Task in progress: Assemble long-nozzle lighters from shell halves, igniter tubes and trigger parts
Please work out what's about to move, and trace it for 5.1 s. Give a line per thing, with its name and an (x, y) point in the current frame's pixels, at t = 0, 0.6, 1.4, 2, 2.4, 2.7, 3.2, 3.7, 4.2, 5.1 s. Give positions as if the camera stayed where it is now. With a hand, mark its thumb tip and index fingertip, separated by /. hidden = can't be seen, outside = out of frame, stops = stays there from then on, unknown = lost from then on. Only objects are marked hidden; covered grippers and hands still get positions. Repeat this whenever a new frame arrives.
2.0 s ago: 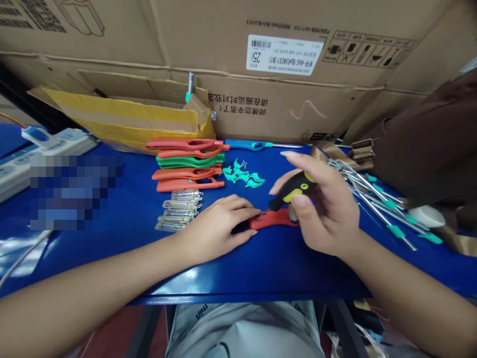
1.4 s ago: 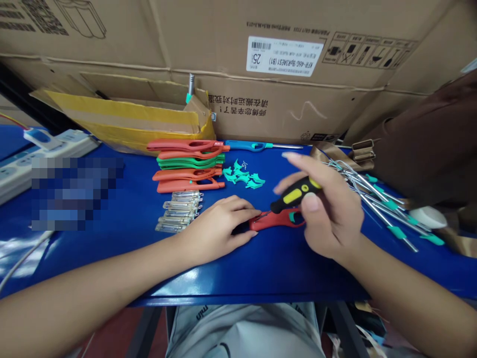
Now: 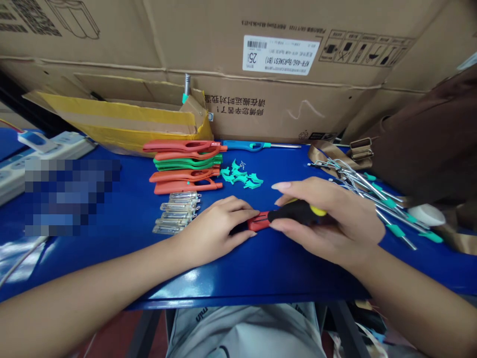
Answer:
black and yellow screwdriver: (292, 211) (286, 195) (283, 202) (286, 189) (285, 190) (284, 205) (285, 188) (279, 210) (291, 206) (288, 205)
assembled red long-nozzle lighter: (264, 221) (281, 217) (280, 219) (282, 217) (282, 217) (281, 221) (280, 219) (263, 224) (269, 221) (271, 221)
right hand: (279, 219)/(273, 187) (300, 199)/(279, 164) (289, 208)/(268, 175) (294, 194)/(277, 159) (295, 195)/(276, 162) (284, 212)/(270, 178) (288, 195)/(277, 163) (273, 220)/(265, 194) (274, 205)/(274, 193) (282, 207)/(270, 179)

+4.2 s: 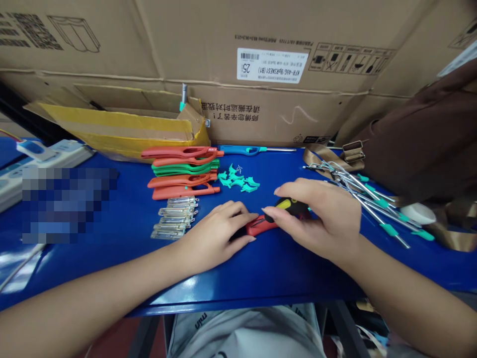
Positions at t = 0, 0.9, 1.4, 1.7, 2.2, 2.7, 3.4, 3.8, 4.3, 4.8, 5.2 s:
black and yellow screwdriver: (284, 208) (281, 207) (275, 201) (275, 207) (273, 205) (270, 197) (273, 210) (270, 212) (274, 208) (272, 212) (273, 218)
assembled red long-nozzle lighter: (266, 224) (268, 224) (272, 222) (260, 227) (264, 226) (268, 223) (258, 228) (259, 228) (267, 225) (263, 227) (257, 230)
right hand: (268, 207)/(268, 196) (275, 209)/(263, 183) (277, 210)/(261, 173) (265, 215)/(260, 185) (268, 212)/(257, 184) (275, 208)/(257, 176) (264, 220)/(259, 197) (268, 216)/(253, 202) (280, 219)/(256, 187) (276, 221)/(252, 192) (258, 228)/(249, 209)

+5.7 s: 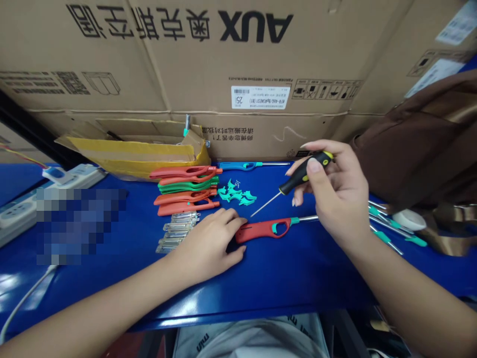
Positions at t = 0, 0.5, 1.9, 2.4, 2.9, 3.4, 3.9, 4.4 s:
black and yellow screwdriver: (292, 182) (297, 180) (277, 185) (287, 183) (279, 185) (283, 187) stops
assembled red long-nozzle lighter: (274, 228) (287, 225) (244, 160) stops
red lighter shell half: hidden hidden hidden hidden (206, 159) (255, 234) (246, 231) (250, 212)
red lighter shell half: hidden hidden hidden hidden (208, 168) (254, 239) (245, 237) (242, 228)
left hand: (244, 246)/(249, 225) (271, 232)/(275, 222) (235, 157)/(230, 150) (203, 175)/(202, 171) (218, 160)/(210, 165) (263, 240)/(266, 227) (224, 243)/(239, 229) (232, 234)/(236, 203)
right hand: (306, 163)/(305, 150) (312, 163)/(314, 160) (290, 179)/(298, 178) (285, 191)/(286, 188) (285, 195)/(279, 194) (261, 231)/(269, 232) (270, 235)/(262, 228) (276, 201)/(281, 211)

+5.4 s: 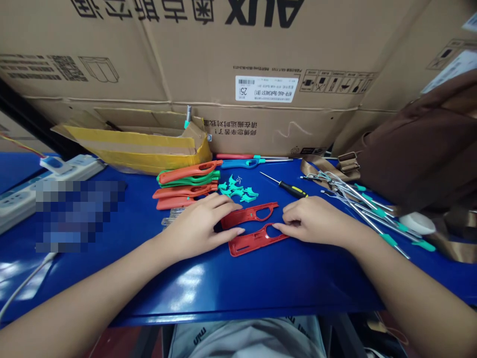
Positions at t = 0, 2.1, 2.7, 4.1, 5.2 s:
red lighter shell half: (256, 241) (265, 243) (264, 238) (248, 228) (250, 227)
red lighter shell half: (248, 215) (251, 205) stops
metal igniter tube with wires and teal collar: hidden hidden (338, 209) (290, 209) (282, 218)
left hand: (241, 231)/(244, 211) (242, 250)/(248, 240) (245, 246)/(257, 230) (235, 234)/(235, 225) (244, 237)/(243, 234)

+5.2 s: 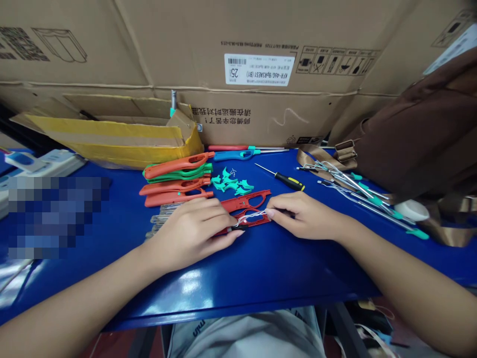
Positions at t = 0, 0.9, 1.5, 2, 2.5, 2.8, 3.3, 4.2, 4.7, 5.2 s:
metal igniter tube with wires and teal collar: (278, 212) (281, 209) (278, 209) (275, 209) (273, 210) (273, 215) (277, 210) (273, 210) (274, 212) (273, 220)
left hand: (238, 233)/(237, 230) (230, 209)/(221, 222) (230, 212)/(229, 213) (231, 218)/(232, 217) (234, 221)/(233, 220) (229, 226)/(228, 221) (231, 225)/(229, 221) (229, 216)/(234, 211) (231, 219)/(234, 213) (233, 223)/(237, 219)
right hand: (267, 214)/(273, 223) (271, 211)/(266, 207) (269, 213)/(263, 213) (272, 212)/(263, 213) (275, 211)/(265, 214) (274, 216)/(266, 220) (272, 214)/(267, 214) (275, 209)/(271, 215) (274, 211)/(270, 216) (269, 219)/(276, 221)

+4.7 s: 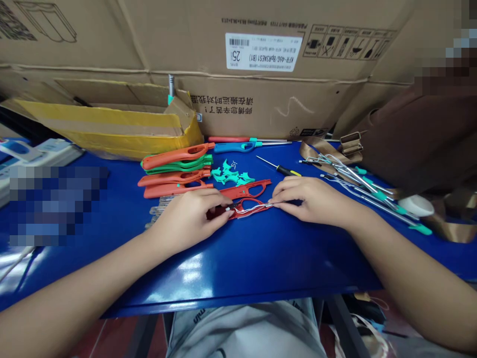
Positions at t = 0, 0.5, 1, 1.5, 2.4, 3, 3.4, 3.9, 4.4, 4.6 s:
red lighter shell half: (239, 211) (239, 216) (241, 217) (241, 218) (241, 218) (241, 217) (245, 222) stops
metal igniter tube with wires and teal collar: (274, 205) (273, 213) (280, 214) (273, 218) (260, 219) (260, 218) (279, 217) (320, 215) stops
left hand: (230, 211)/(234, 206) (232, 215)/(237, 212) (235, 215)/(237, 214) (233, 216)/(237, 213) (233, 214)/(237, 212) (233, 214)/(238, 211) (239, 220)/(245, 219) (243, 223)/(250, 220) (245, 230)/(252, 218) (245, 229)/(251, 212)
right hand: (275, 204)/(271, 209) (270, 212)/(276, 215) (266, 223)/(262, 217) (263, 223)/(259, 222) (262, 223)/(256, 223) (262, 235)/(262, 236) (256, 218)/(250, 214) (256, 215)/(251, 218) (256, 218)/(251, 219) (257, 214)/(252, 217)

